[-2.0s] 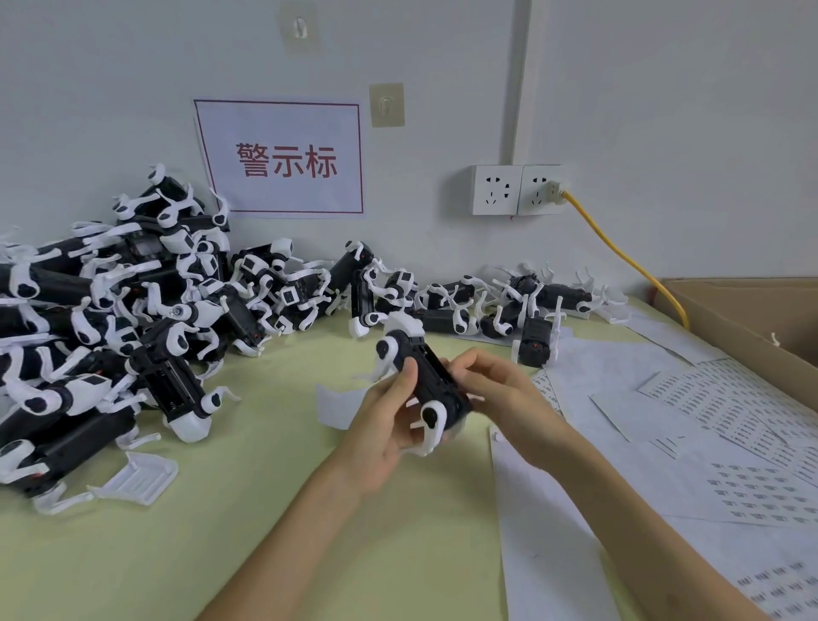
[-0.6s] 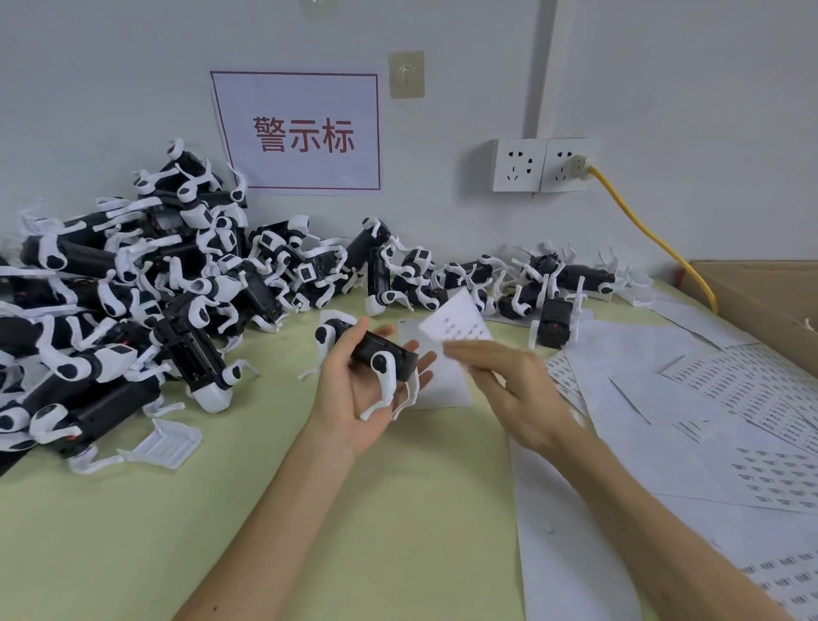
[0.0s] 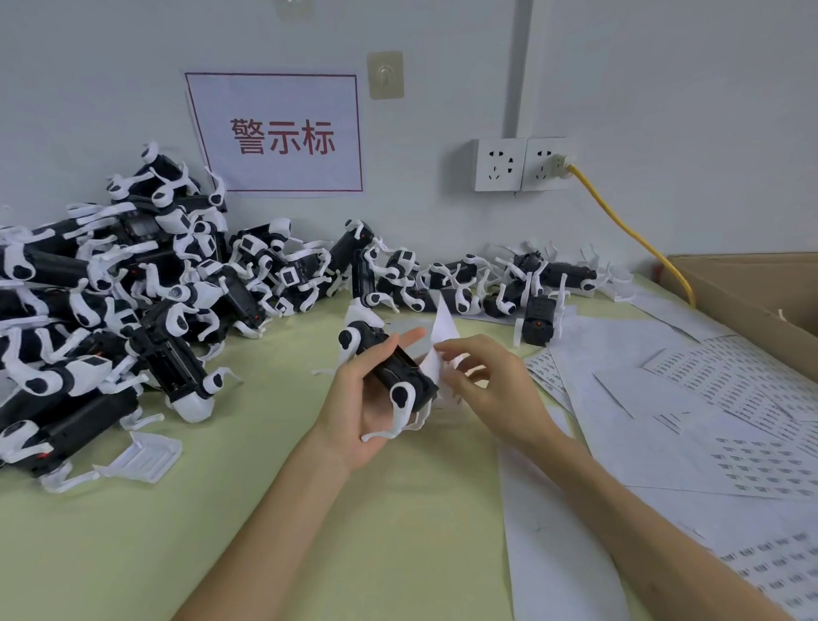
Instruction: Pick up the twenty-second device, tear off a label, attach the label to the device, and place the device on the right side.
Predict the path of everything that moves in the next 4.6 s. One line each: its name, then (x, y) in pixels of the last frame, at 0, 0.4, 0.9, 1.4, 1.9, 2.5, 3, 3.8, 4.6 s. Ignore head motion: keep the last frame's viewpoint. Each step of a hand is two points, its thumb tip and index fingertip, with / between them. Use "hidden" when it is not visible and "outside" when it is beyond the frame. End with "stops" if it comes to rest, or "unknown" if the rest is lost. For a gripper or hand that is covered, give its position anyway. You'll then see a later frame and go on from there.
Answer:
black and white toy robot dog: (391, 368) (411, 379) (411, 376) (418, 388) (414, 385) (389, 371) (407, 374) (402, 370) (415, 380)
small white label sheet: (441, 348) (452, 349) (449, 360) (455, 376) (448, 377) (442, 355) (471, 361) (470, 366) (472, 349)
left hand: (408, 341)/(432, 338) (438, 365)/(452, 349) (433, 367)/(449, 346) (449, 390)/(463, 361) (441, 379)/(452, 352) (413, 356)/(415, 345) (436, 367)/(446, 366) (418, 350)/(430, 356) (435, 369)/(448, 372)
right hand: (447, 370)/(436, 351) (447, 364)/(450, 341) (452, 353)/(450, 347) (455, 358)/(458, 360) (462, 357)/(454, 357) (480, 346)/(475, 337) (486, 331)/(478, 341) (475, 342)/(469, 336) (466, 353)/(470, 355)

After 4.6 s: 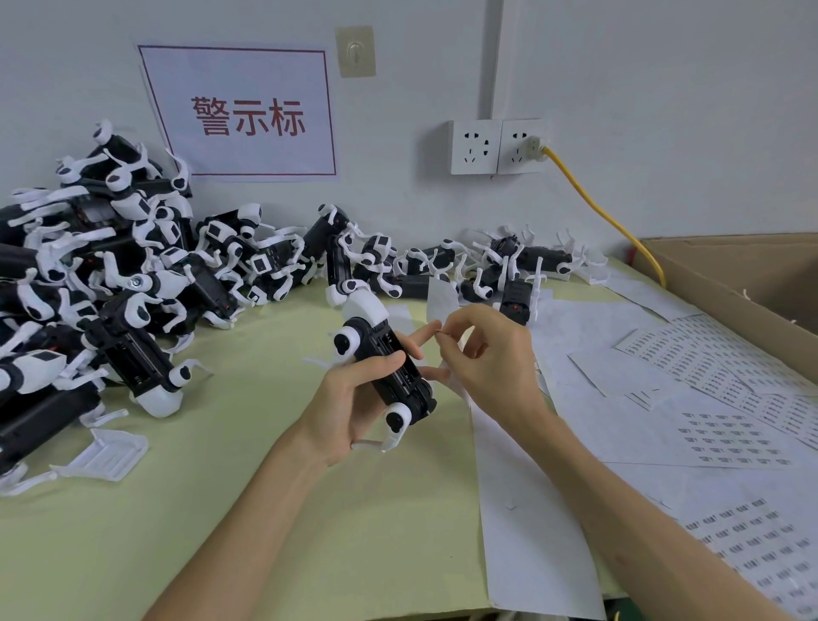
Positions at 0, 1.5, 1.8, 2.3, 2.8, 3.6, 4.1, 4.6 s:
black and white toy robot dog: (387, 365) (407, 375) (392, 354) (398, 353) stops
small white label sheet: (445, 333) (430, 313) (458, 339) (470, 340) stops
tiny printed sticker label: (437, 330) hidden hidden (419, 333) stops
left hand: (407, 354)/(421, 356) (407, 335)/(445, 367) (377, 322)/(411, 332) (393, 333)/(422, 334) (401, 338)/(420, 334) stops
right hand: (441, 338)/(445, 340) (430, 332)/(448, 272) (483, 295)/(475, 296) (425, 333)/(425, 342) (421, 335)/(422, 343) stops

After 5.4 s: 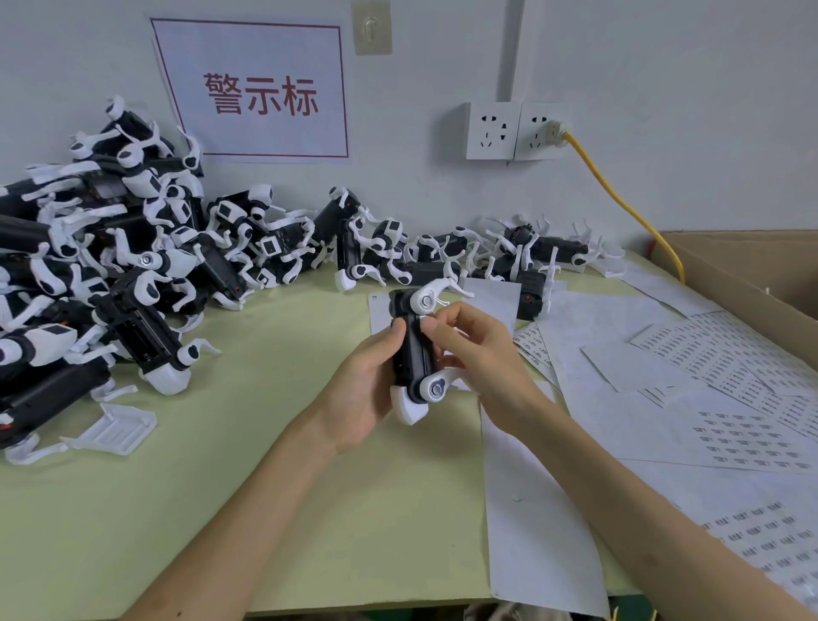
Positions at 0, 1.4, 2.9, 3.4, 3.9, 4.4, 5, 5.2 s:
black and white toy robot dog: (414, 350) (397, 345) (383, 341) (408, 356) (417, 317) (716, 172) hidden hidden
tiny printed sticker label: (423, 323) (402, 314) (377, 310) (420, 328) hidden hidden hidden hidden
left hand: (405, 317)/(446, 319) (389, 300)/(430, 327) (394, 330)/(417, 338) (399, 318)/(449, 373) (365, 302)/(395, 307) (358, 315)/(386, 318) (362, 330)/(379, 325) (279, 270)/(276, 262)
right hand: (419, 323)/(435, 340) (432, 335)/(434, 344) (458, 314)/(455, 321) (451, 347)/(424, 321) (450, 325)/(443, 316) (694, 257)/(654, 241) (482, 322)/(465, 328) (470, 327)/(452, 334)

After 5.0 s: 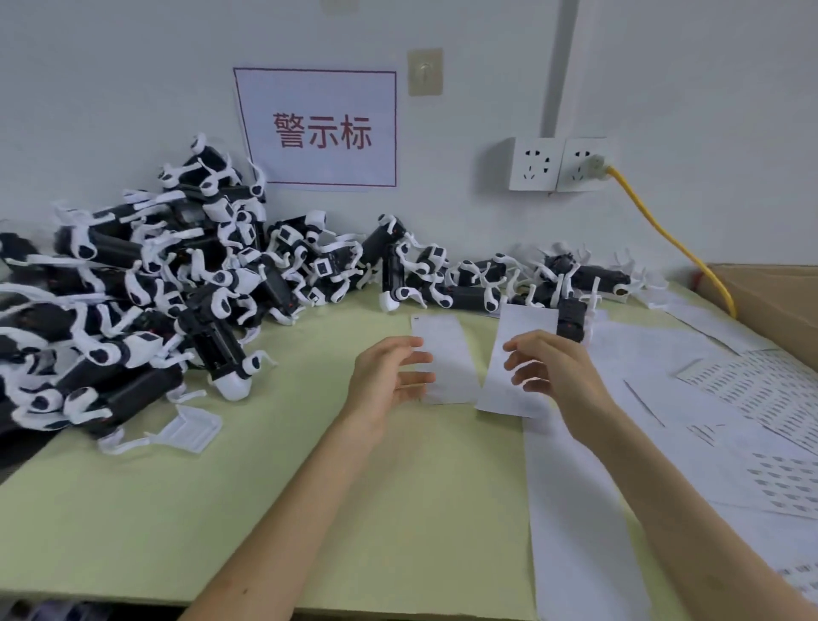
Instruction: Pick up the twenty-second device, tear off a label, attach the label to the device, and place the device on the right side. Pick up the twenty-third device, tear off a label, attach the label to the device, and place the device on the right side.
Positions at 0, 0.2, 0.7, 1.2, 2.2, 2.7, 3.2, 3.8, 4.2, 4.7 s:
black and white toy robot dog: (215, 346) (215, 346) (215, 344) (336, 339) (475, 311) (459, 371) (503, 337) (486, 338) (472, 344) (478, 353)
left hand: (407, 351)/(423, 346) (337, 292)/(334, 285) (227, 359)/(188, 309) (335, 343)/(334, 295) (463, 298)/(446, 263) (461, 353)/(477, 356) (435, 313)/(469, 337) (478, 327)/(479, 343) (445, 325)/(482, 347) (493, 337)/(497, 360)
right hand: (523, 348)/(506, 354) (511, 353)/(494, 359) (510, 354)/(494, 361) (511, 355)/(493, 361) (521, 345)/(512, 348) (505, 352)/(484, 304) (523, 330)/(501, 339) (510, 334)/(476, 342) (495, 342)/(471, 357) (492, 340)/(490, 359)

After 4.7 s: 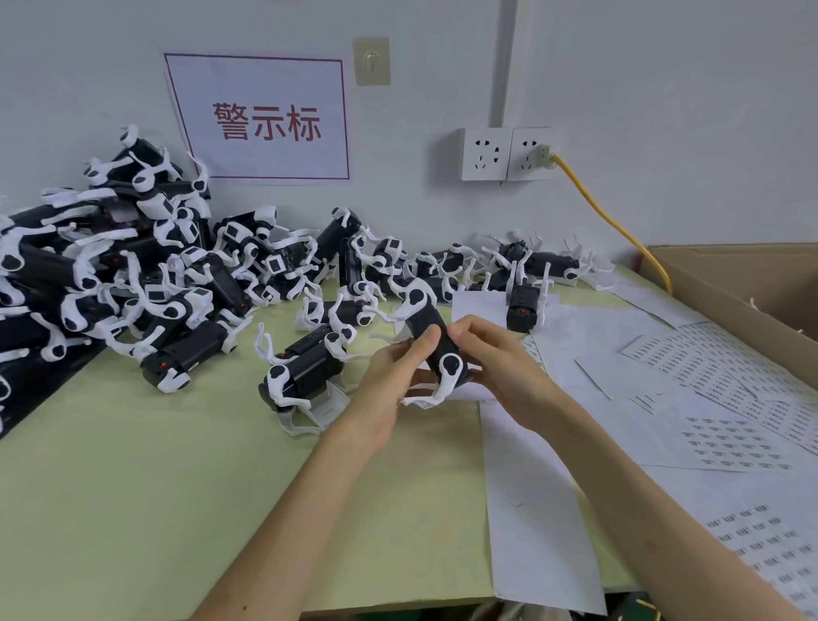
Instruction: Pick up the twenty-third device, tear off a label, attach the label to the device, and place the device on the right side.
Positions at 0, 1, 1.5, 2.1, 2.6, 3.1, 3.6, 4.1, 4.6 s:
black and white toy robot dog: (433, 342) (413, 331) (401, 334) (419, 354) (419, 356) (424, 358) (427, 360) (432, 365) (434, 366)
small white label sheet: (477, 344) (477, 344) (464, 343) (476, 357) (470, 360) (471, 366) (472, 376) (476, 378) (479, 372)
left hand: (448, 325)/(455, 348) (412, 315)/(425, 329) (421, 332)/(425, 322) (442, 364)/(452, 351) (447, 367)/(452, 354) (449, 375)/(456, 367) (453, 373)/(458, 366) (459, 380)/(463, 367) (456, 382)/(460, 371)
right hand: (448, 328)/(448, 347) (483, 336)/(462, 321) (447, 366)/(443, 371) (467, 332)/(471, 309) (442, 343)/(452, 330) (447, 348)/(444, 339) (450, 346)/(445, 345) (461, 342)/(453, 346) (474, 325)/(466, 328)

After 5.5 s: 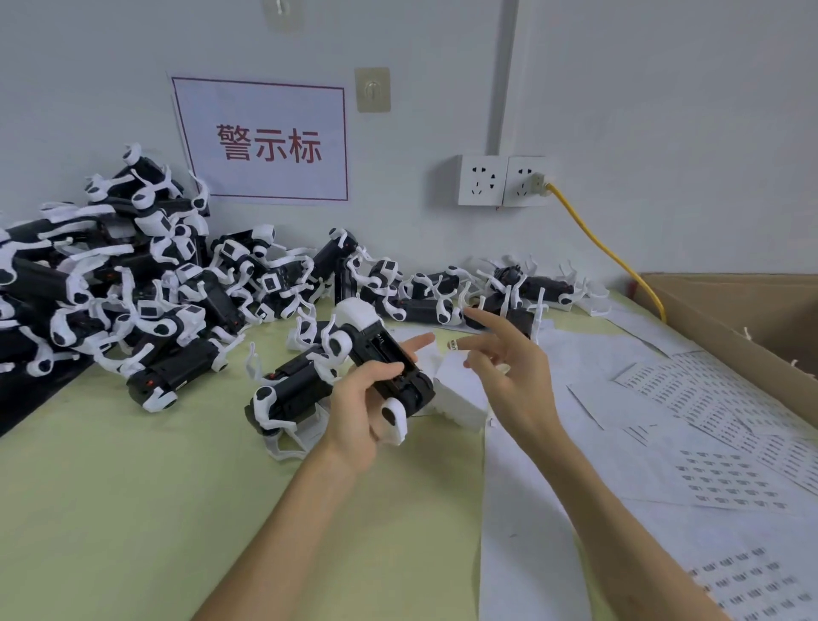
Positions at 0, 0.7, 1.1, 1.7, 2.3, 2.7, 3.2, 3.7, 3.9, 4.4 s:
black and white toy robot dog: (386, 365) (406, 377) (407, 378) (388, 367) (385, 366) (386, 366) (377, 359) (381, 338) (421, 319) (466, 375)
small white label sheet: (458, 389) (458, 409) (462, 412) (464, 399) (464, 400) (464, 402) (452, 393) (446, 420) stops
tiny printed sticker label: (452, 344) (446, 372) (447, 366) (449, 357) (448, 354) (449, 353) hidden hidden hidden hidden
left hand: (401, 368)/(423, 353) (423, 388)/(436, 379) (426, 390)/(438, 383) (402, 366)/(417, 365) (402, 366)/(413, 362) (402, 367)/(415, 364) (390, 344)/(419, 348) (410, 336)/(431, 345) (457, 396)/(446, 341) (425, 345)/(444, 358)
right hand: (481, 357)/(464, 310) (466, 367)/(446, 329) (472, 370)/(449, 338) (450, 362)/(449, 365) (448, 359)/(450, 365) (450, 358)/(451, 363) (456, 343)/(462, 333) (442, 354)/(458, 306) (482, 329)/(475, 309) (490, 321)/(449, 338)

